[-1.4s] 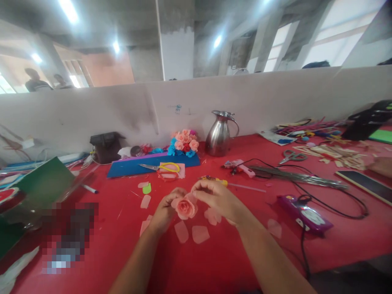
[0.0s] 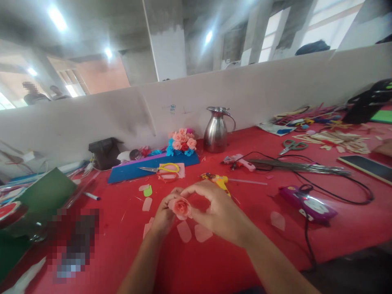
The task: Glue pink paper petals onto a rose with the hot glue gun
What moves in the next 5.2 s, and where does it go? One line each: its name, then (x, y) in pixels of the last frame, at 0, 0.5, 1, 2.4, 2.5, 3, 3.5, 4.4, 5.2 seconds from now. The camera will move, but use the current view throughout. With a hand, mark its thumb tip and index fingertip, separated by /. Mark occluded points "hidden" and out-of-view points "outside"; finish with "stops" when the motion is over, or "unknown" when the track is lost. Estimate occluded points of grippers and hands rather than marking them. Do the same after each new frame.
pink paper rose: (181, 207) (189, 212) (186, 215) (181, 208) (180, 208) (184, 204) (188, 204) (166, 185) (173, 178)
left hand: (185, 207)/(183, 204) (186, 206)/(188, 205) (186, 209)/(187, 210) (185, 207)/(183, 206) (185, 206)/(183, 206) (185, 205)/(184, 202) (186, 204)/(186, 205) (171, 189)/(168, 185) (175, 191)/(176, 191)
right hand: (192, 207)/(183, 200) (197, 202)/(193, 206) (190, 200)/(190, 205) (194, 209)/(193, 214) (195, 208)/(195, 210) (201, 197)/(200, 199) (193, 190)/(193, 196) (186, 189)/(182, 190) (178, 195)/(177, 195)

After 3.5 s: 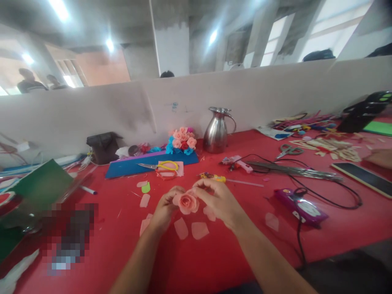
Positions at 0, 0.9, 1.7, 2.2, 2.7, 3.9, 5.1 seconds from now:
pink paper rose: (187, 202) (165, 182) (173, 176) (172, 176) (174, 181) (163, 176) (167, 177)
left hand: (185, 202)/(184, 202) (170, 186)/(167, 182) (174, 188)/(175, 189) (174, 187)/(176, 189) (177, 190)/(178, 191) (167, 184)/(167, 185) (169, 187)/(169, 189)
right hand: (194, 188)/(193, 193) (185, 186)/(182, 188) (177, 193)/(176, 192) (175, 194)/(175, 194) (176, 193)/(174, 193) (218, 182)/(218, 183) (203, 228)/(201, 235)

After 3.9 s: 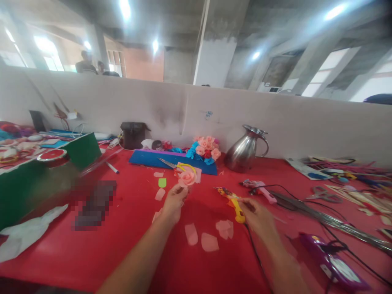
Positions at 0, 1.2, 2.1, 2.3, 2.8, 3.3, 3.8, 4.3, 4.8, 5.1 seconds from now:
pink paper rose: (187, 178) (190, 180) (195, 184) (198, 184) (198, 184) (199, 185) (195, 189) (189, 185) (193, 188) (189, 184)
pink paper petal: hidden hidden hidden hidden (216, 231) (210, 220) (207, 218) (200, 210) (206, 209) (203, 207)
pink paper petal: hidden hidden hidden hidden hidden (215, 220) (210, 217) (211, 235) (213, 238) (213, 238)
left hand: (190, 188)/(188, 188) (190, 191)/(190, 193) (193, 194)/(191, 195) (194, 194)/(191, 196) (195, 195)/(192, 196) (200, 201)/(198, 201) (206, 214)/(207, 209) (202, 204)/(198, 204) (204, 203)/(202, 205) (200, 201)/(199, 202)
right hand: (239, 203)/(237, 203) (215, 244)/(212, 250) (219, 241)/(212, 242) (221, 236)/(214, 238) (216, 232)/(213, 236) (222, 223)/(221, 227) (216, 219)/(214, 222) (216, 225)/(212, 224) (217, 206)/(216, 212) (236, 208)/(239, 212)

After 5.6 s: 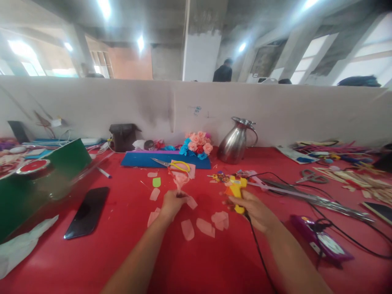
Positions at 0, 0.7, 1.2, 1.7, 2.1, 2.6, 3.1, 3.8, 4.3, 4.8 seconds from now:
pink paper rose: (180, 180) (183, 180) (186, 183) (186, 183) (187, 183) (185, 178) (169, 175) (166, 175) (169, 174) (177, 172)
yellow hot glue gun: (236, 189) (215, 205) (213, 204) (213, 202) (214, 201) (231, 193) (237, 192) (244, 194) stops
pink paper petal: (191, 202) (188, 202) (189, 203) (188, 202) (190, 203) (191, 198) (186, 187) (185, 180) (187, 182) (197, 182)
left hand: (188, 197)/(188, 196) (186, 199)/(186, 199) (185, 203)/(188, 202) (184, 204)/(187, 202) (186, 204)/(188, 202) (187, 198)/(188, 196) (185, 185)/(182, 187) (183, 182)/(179, 184) (185, 184)/(183, 186) (185, 181)/(183, 184)
right hand: (228, 196)/(228, 191) (213, 212)/(210, 208) (210, 212)/(208, 208) (210, 209)/(211, 211) (211, 208)/(212, 209) (225, 196)/(232, 207) (235, 192)/(235, 193) (184, 186)/(186, 185) (200, 189)/(199, 181) (203, 184)/(195, 182)

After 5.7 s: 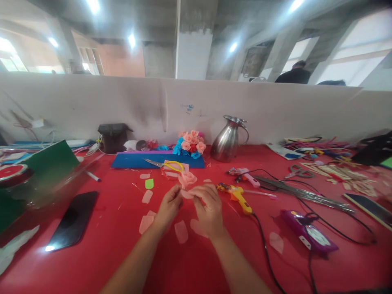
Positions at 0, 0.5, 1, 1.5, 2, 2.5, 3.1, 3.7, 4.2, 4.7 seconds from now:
pink paper rose: (187, 180) (190, 181) (191, 182) (191, 182) (191, 183) (188, 183) (189, 184) (191, 182) (191, 184) (189, 190)
pink paper petal: (187, 194) (188, 195) (190, 194) (190, 193) (189, 193) (180, 192) (178, 184) (180, 183) (179, 188) (178, 188)
left hand: (187, 193)/(184, 194) (187, 194)/(188, 195) (188, 194)/(189, 196) (189, 194)/(188, 197) (188, 193)/(188, 198) (185, 195)/(186, 200) (185, 191)/(184, 203) (181, 189)/(181, 190) (184, 191)/(187, 189) (183, 192)/(184, 189)
right hand: (192, 194)/(188, 195) (195, 196)/(191, 196) (196, 195)/(192, 194) (195, 194)/(192, 194) (193, 196)/(194, 193) (192, 191)/(190, 194) (187, 194)/(186, 195) (186, 191)/(185, 192) (185, 192)/(182, 189) (189, 196)/(186, 194)

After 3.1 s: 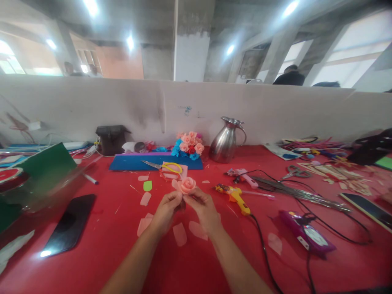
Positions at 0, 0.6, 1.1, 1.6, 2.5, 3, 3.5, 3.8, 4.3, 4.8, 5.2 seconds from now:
pink paper rose: (187, 185) (189, 183) (189, 186) (187, 191) (189, 190) (181, 195) (180, 194) (179, 196) (179, 194) (177, 192) (176, 186)
pink paper petal: (176, 185) (178, 185) (177, 190) (176, 190) (179, 187) (176, 186) (179, 183) (179, 185) (180, 186) (182, 183) (186, 190)
left hand: (183, 193)/(182, 205) (179, 191)/(179, 192) (182, 193)/(185, 190) (181, 194)/(182, 190) (185, 198)/(185, 188) (188, 200)/(189, 196) (186, 199)/(187, 197) (185, 200)/(185, 196) (183, 200)/(181, 193) (184, 196)/(185, 194) (184, 195)/(185, 195)

